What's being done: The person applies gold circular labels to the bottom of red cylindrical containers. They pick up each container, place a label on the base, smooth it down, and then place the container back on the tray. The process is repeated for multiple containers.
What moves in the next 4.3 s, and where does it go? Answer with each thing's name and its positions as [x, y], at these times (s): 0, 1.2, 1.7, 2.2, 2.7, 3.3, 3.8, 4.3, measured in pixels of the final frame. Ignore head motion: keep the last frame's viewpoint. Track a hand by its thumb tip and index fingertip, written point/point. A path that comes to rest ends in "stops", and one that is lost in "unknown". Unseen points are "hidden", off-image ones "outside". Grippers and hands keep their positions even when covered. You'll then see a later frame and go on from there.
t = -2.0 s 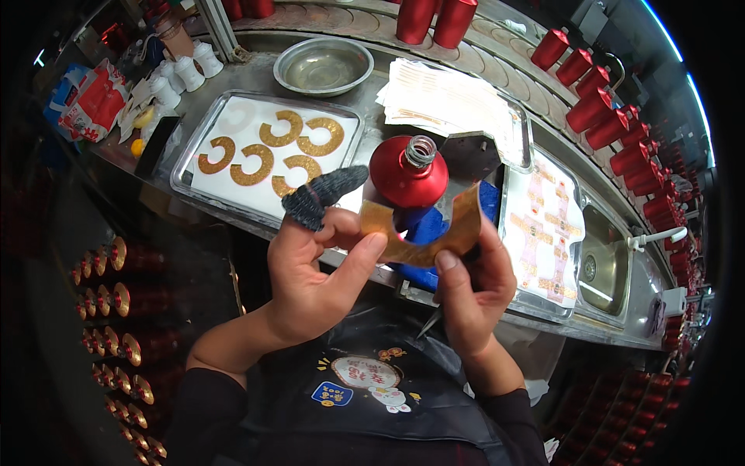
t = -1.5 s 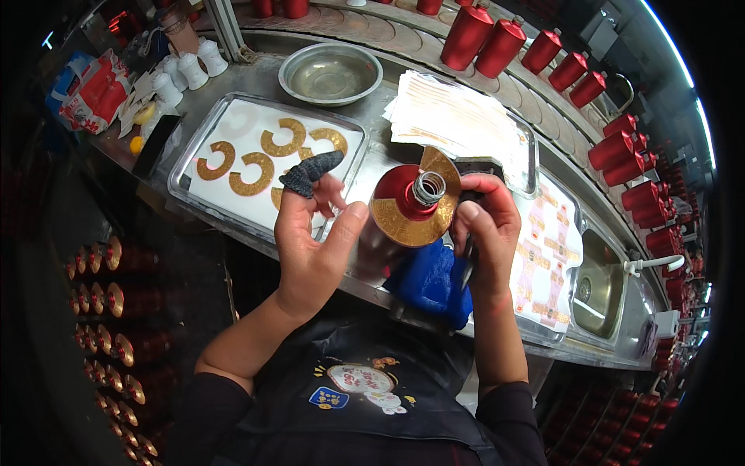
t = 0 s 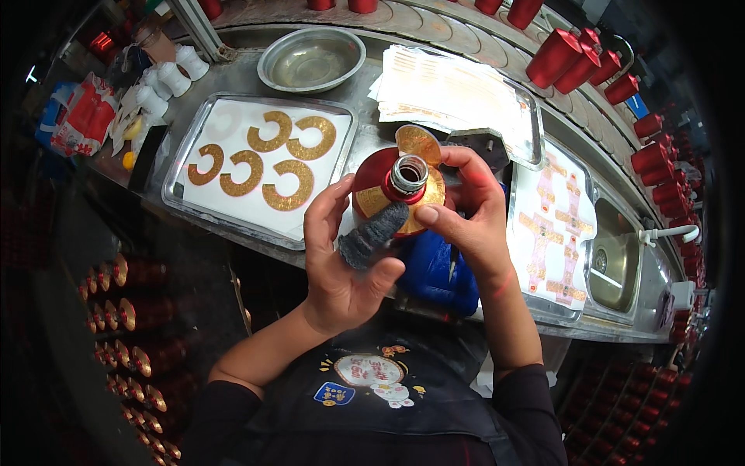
red bottle: [390, 204] [401, 214] [395, 224] [397, 222] stops
gold C-shaped label: [419, 210] [414, 208] [406, 229] [398, 234] [408, 237] stops
black-handled scraper: hidden [463, 237] [463, 252] [461, 266] [458, 280] [433, 298] [454, 275] [462, 222]
left hand: [401, 267]/[355, 179] [421, 246]/[397, 152] [406, 271]/[384, 166] [371, 203]/[385, 166] [379, 231]/[367, 176] [369, 232]/[372, 169] [392, 247]/[387, 172] [397, 249]/[389, 177]
right hand: [419, 207]/[427, 157] [427, 176]/[423, 149] [431, 185]/[425, 164] [408, 234]/[427, 172] [435, 222]/[432, 171] [406, 254]/[421, 209] [419, 219]/[420, 192] [472, 172]/[449, 178]

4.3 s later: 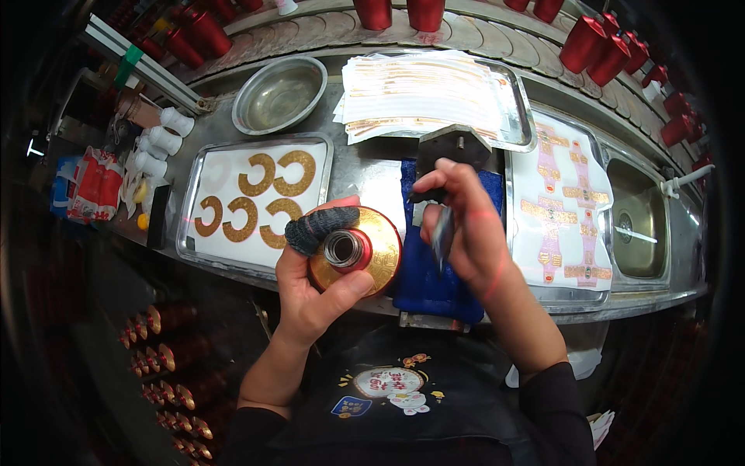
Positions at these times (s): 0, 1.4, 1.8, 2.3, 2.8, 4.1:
red bottle: [357, 252] [373, 251] [380, 244] stops
gold C-shaped label: [378, 263] [367, 267] [372, 257] [368, 256] [364, 257] [368, 264]
black-handled scraper: [442, 233] [392, 288] [395, 285] [402, 273] [394, 280] [416, 275]
left hand: [366, 280]/[349, 209] [390, 294]/[357, 212] [419, 279]/[355, 219] [400, 297]/[360, 196] [407, 282]/[350, 210] [404, 287]/[353, 216]
right hand: [442, 178]/[420, 189] [405, 318]/[387, 320] [405, 312]/[373, 314] [400, 289]/[395, 295] [398, 295]/[377, 297] [409, 277]/[418, 255]

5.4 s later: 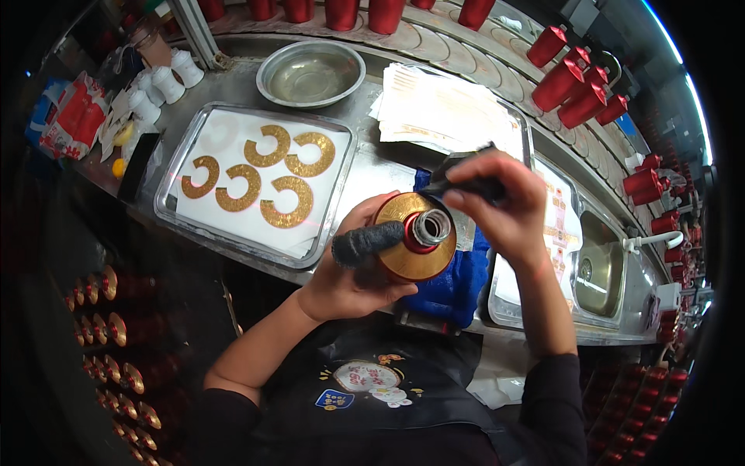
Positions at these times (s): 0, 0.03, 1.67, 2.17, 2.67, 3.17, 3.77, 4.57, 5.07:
red bottle: [409, 241] [409, 240] [464, 249] stops
gold C-shaped label: [413, 259] [415, 258] [472, 189] [472, 189] hidden hidden hidden hidden hidden
black-handled scraper: [456, 186] [461, 204] [506, 315] [524, 300] [587, 307] [481, 367] stops
thin gold strip label: hidden hidden hidden [431, 109] [573, 241] [448, 312] [450, 313] stops
left hand: [413, 289]/[406, 200] [413, 288]/[404, 200] [434, 133]/[390, 120] [385, 85]/[368, 78] [542, 221]/[561, 166] [417, 303]/[411, 297] [425, 313]/[415, 239] [419, 294]/[407, 238] [429, 302]/[415, 245]
right hand: [448, 199]/[453, 177] [452, 217]/[456, 199] [494, 283]/[502, 247] [526, 257]/[534, 223] [582, 256]/[568, 261] [471, 318]/[476, 323] [480, 320]/[482, 326] stops

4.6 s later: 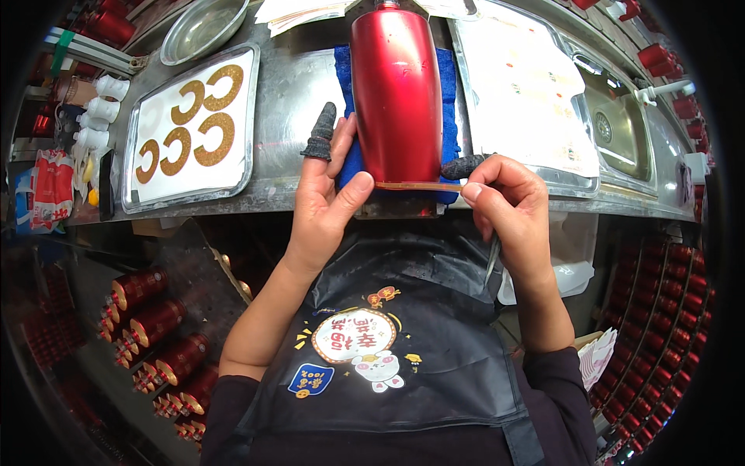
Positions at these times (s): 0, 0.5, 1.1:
left hand: [366, 174]/[335, 117] [378, 179]/[344, 120] [376, 183]/[347, 126]

